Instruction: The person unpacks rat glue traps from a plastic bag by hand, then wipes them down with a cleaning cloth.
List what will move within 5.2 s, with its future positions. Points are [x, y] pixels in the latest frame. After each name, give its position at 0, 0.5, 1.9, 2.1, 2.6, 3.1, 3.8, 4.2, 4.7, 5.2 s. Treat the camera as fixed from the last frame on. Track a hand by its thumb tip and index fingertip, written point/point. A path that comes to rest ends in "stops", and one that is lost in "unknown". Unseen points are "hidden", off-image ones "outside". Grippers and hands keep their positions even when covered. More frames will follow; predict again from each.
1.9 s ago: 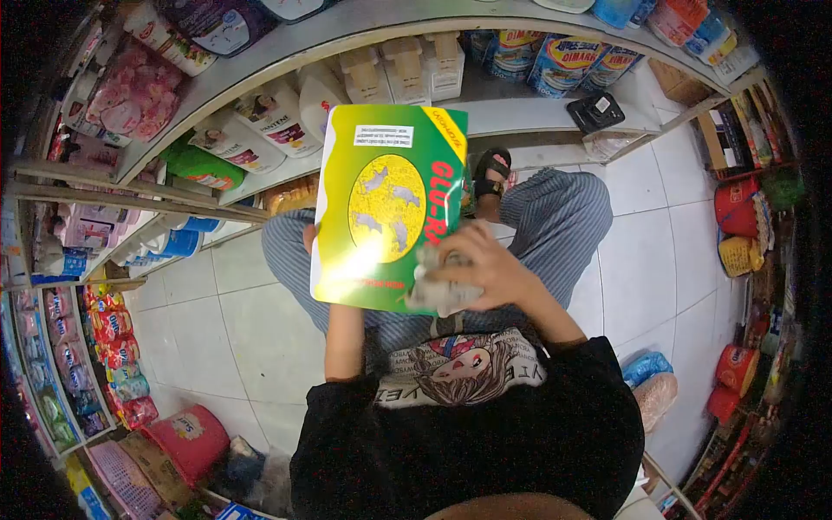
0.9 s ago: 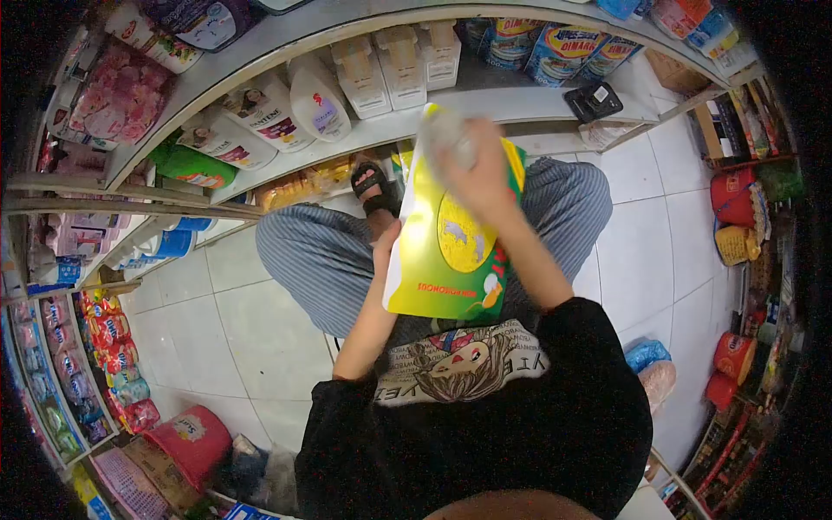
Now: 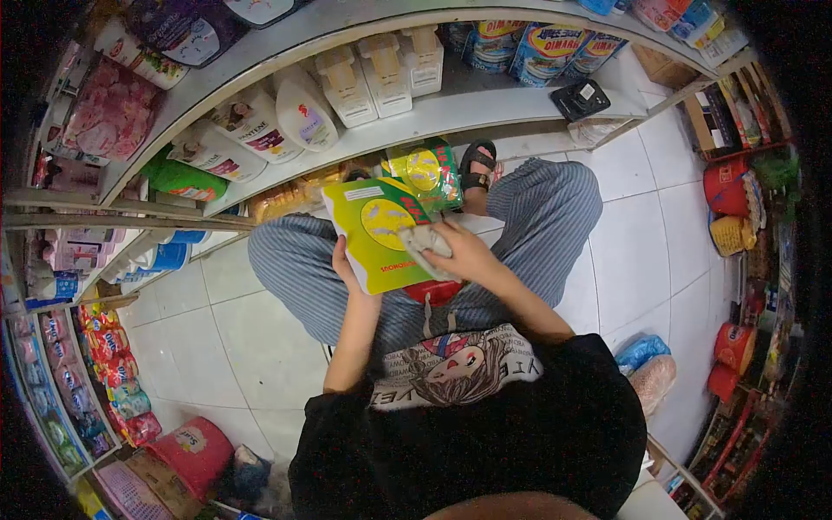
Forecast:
green and yellow rat glue trap board: [386, 230] [413, 214] [404, 215] [405, 225] [392, 214] [413, 214] [390, 217] [363, 195] [387, 204] [391, 211]
grey cleaning cloth: [426, 247] [399, 217] [373, 185] [446, 144] [409, 166] [487, 151] [436, 152] [386, 249] [382, 278] [386, 191]
left hand: [343, 235]/[361, 216] [366, 219]/[388, 204] [371, 252]/[375, 215] [366, 266]/[376, 224] [361, 254]/[368, 218] [355, 263]/[370, 222] [340, 261]/[349, 217] [335, 232]/[340, 201] [334, 228]/[362, 208] [354, 232]/[375, 213]
right hand: [427, 255]/[430, 226] [405, 227]/[414, 196] [380, 194]/[394, 163] [432, 146]/[449, 129] [406, 175]/[422, 148] [469, 126]/[481, 120] [418, 184]/[429, 154] [389, 273]/[388, 241] [388, 299]/[380, 273] [383, 210]/[391, 180]

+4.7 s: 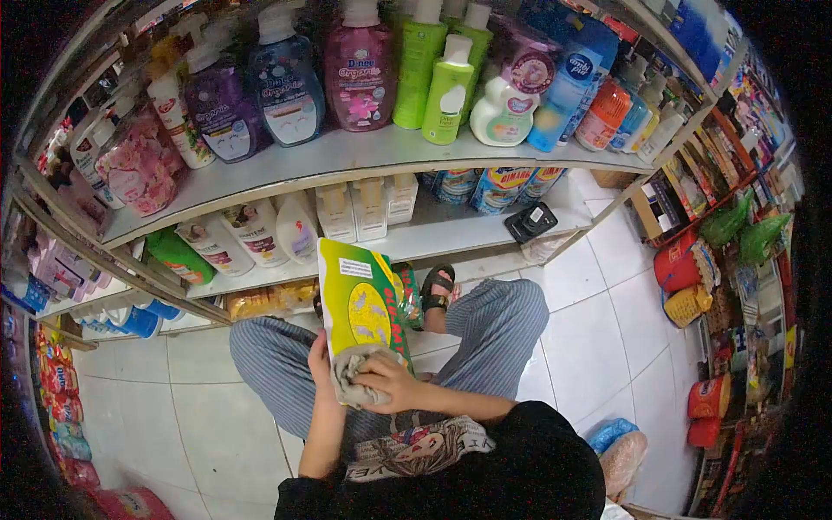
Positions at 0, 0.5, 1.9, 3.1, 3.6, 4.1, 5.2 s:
green and yellow rat glue trap board: [364, 316] [367, 322] [354, 316] [330, 286] [348, 282] [364, 284] [411, 288]
grey cleaning cloth: [358, 376] [363, 305] [393, 258] [412, 336] [393, 355] [445, 319] [491, 347]
left hand: [319, 331]/[343, 318] [336, 336]/[353, 323] [320, 349]/[314, 314] [298, 331]/[293, 302] [360, 346]/[326, 332] [357, 348]/[324, 332] [383, 339]/[378, 324]
right hand: [362, 395]/[357, 371] [360, 321]/[368, 297] [382, 281]/[391, 261] [414, 322]/[411, 304] [383, 368]/[388, 340] [435, 330]/[425, 318] [463, 356]/[476, 325]

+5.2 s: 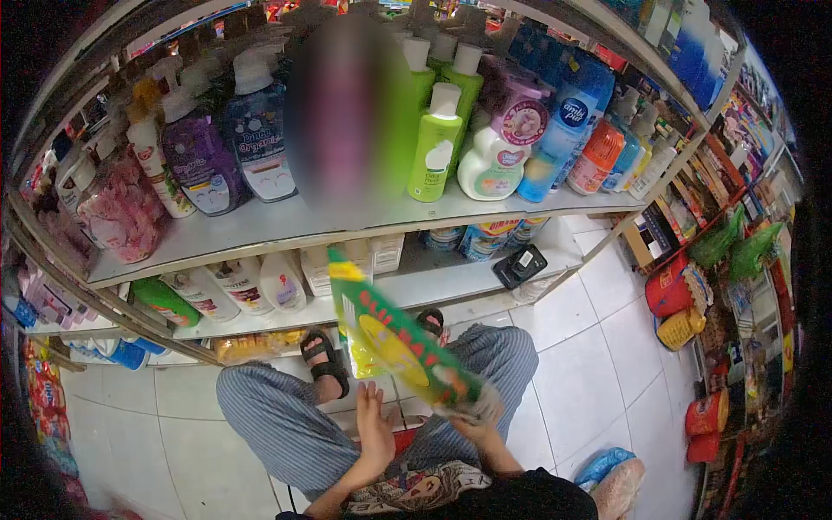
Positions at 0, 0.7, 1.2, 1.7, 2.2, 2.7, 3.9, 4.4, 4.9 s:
green and yellow rat glue trap board: [397, 348] [363, 385] [353, 386] [386, 390] [355, 382] [353, 374] [352, 361] [372, 394] [359, 370]
grey cleaning cloth: [478, 406] [387, 421] [408, 375] [434, 314] [416, 375] [405, 356] [439, 374] [388, 329] [391, 410]
left hand: [369, 399]/[364, 382] [329, 397]/[341, 383] [315, 401]/[329, 381] [329, 404]/[342, 385] [321, 404]/[333, 387] [315, 392]/[334, 372] [333, 389]/[335, 368] [323, 383]/[340, 375] [330, 380]/[342, 370]
right hand: [450, 414]/[463, 385] [394, 442]/[390, 406] [403, 390]/[413, 363] [421, 334]/[427, 318] [412, 390]/[411, 366] [412, 369]/[411, 343] [446, 392]/[457, 364] [387, 353]/[401, 329] [401, 451]/[392, 427]

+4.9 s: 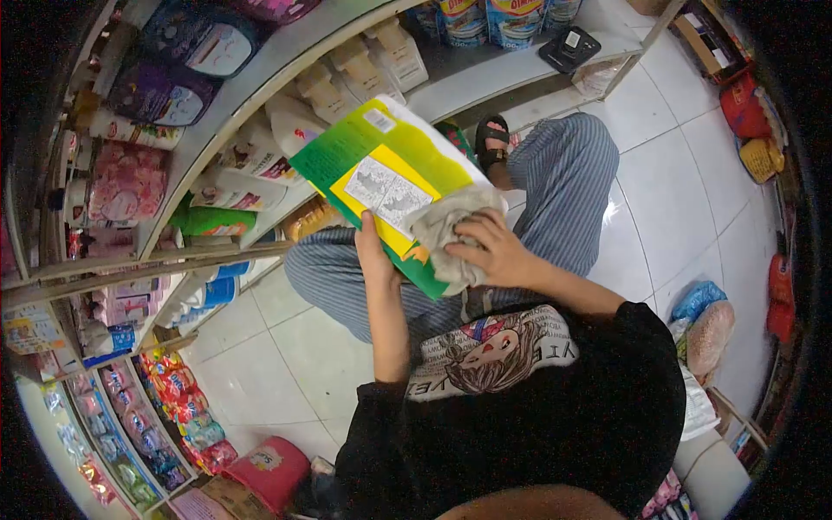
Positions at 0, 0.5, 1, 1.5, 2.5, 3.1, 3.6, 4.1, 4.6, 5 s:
green and yellow rat glue trap board: [397, 192] [401, 233] [387, 213] [374, 222] [417, 222] [438, 211] [442, 223] [450, 215] [506, 143] [493, 141]
grey cleaning cloth: [455, 231] [494, 231] [539, 111] [446, 91] stops
clear plastic bag of glue traps: [454, 140] [454, 140] [454, 140] [454, 140] [454, 140] [454, 140] [454, 140] [454, 140] [454, 140] [435, 159]
left hand: [365, 213]/[381, 198] [384, 246]/[369, 253] [358, 264]/[352, 260] [347, 262]/[341, 247] [362, 230]/[377, 230] [385, 221]/[397, 219] [401, 243]/[410, 238] [404, 219]/[415, 221] [447, 166]/[467, 170] [418, 186]/[431, 186]
right hand: [467, 279]/[447, 250] [498, 249]/[488, 212] [534, 115]/[532, 95] [454, 155]/[431, 152] [462, 200]/[451, 185] [472, 188]/[462, 176] [470, 195]/[467, 193] [479, 181]/[471, 183] [516, 152]/[522, 141] [510, 149]/[512, 141]

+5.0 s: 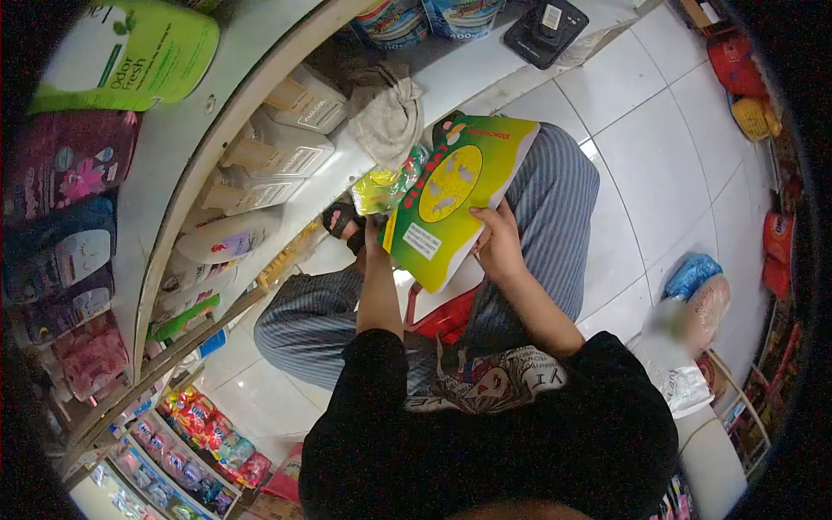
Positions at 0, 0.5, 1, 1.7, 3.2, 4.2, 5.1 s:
green and yellow rat glue trap board: [452, 195] [461, 191] [463, 194] [514, 167] [491, 197] [504, 282] [456, 260]
clear plastic bag of glue traps: [390, 186] [390, 186] [367, 205] [381, 302] [364, 438] [357, 395] [403, 385]
left hand: [377, 211]/[393, 205] [380, 204]/[389, 199] [358, 234]/[359, 225] [332, 329]/[334, 326] [358, 348]/[365, 314] [348, 323]/[353, 284] [401, 307]/[385, 272]
right hand: [476, 209]/[478, 187] [481, 209]/[483, 185] [486, 207]/[483, 188] [567, 189]/[549, 165] [488, 291]/[503, 262] [573, 348]/[581, 283] [491, 319]/[494, 317]

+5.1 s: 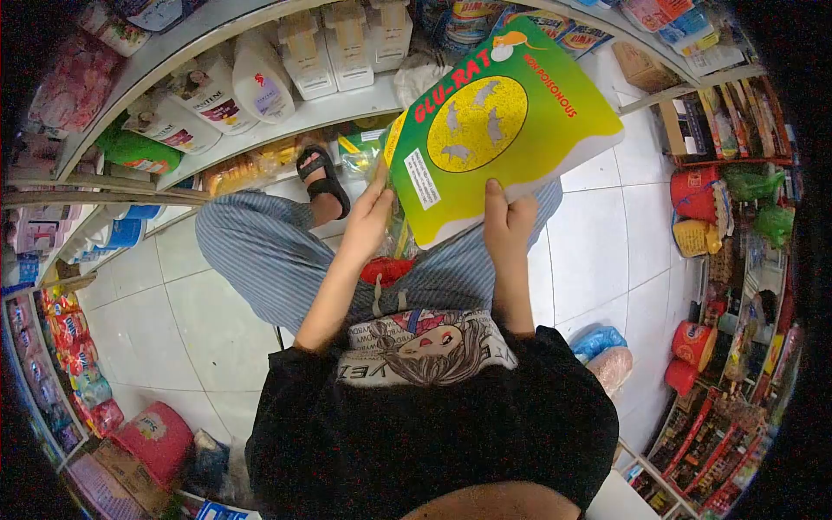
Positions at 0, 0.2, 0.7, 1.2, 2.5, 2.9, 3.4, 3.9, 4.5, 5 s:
green and yellow rat glue trap board: [484, 127] [476, 129] [471, 132] [449, 142] [391, 182] [389, 171] [379, 179] [368, 178] [399, 221] [387, 191]
clear plastic bag of glue traps: [395, 221] [393, 221] [390, 214] [372, 180] [357, 178] [357, 169] [361, 173] [350, 172] [388, 208] [380, 184]
left hand: [390, 191]/[386, 164] [391, 199]/[383, 167] [395, 201]/[382, 170] [384, 196]/[373, 166] [361, 192]/[358, 169] [360, 185]/[355, 163] [357, 184]/[352, 165] [340, 179]/[338, 163] [372, 185]/[371, 183] [355, 170]/[358, 167]
right hand: [491, 181]/[487, 192] [479, 185]/[477, 191] [464, 187]/[461, 180] [438, 203]/[436, 191] [421, 236]/[431, 187] [417, 221]/[429, 175] [401, 222]/[406, 181] [387, 236]/[396, 194] [404, 224]/[404, 202] [409, 217]/[411, 194]

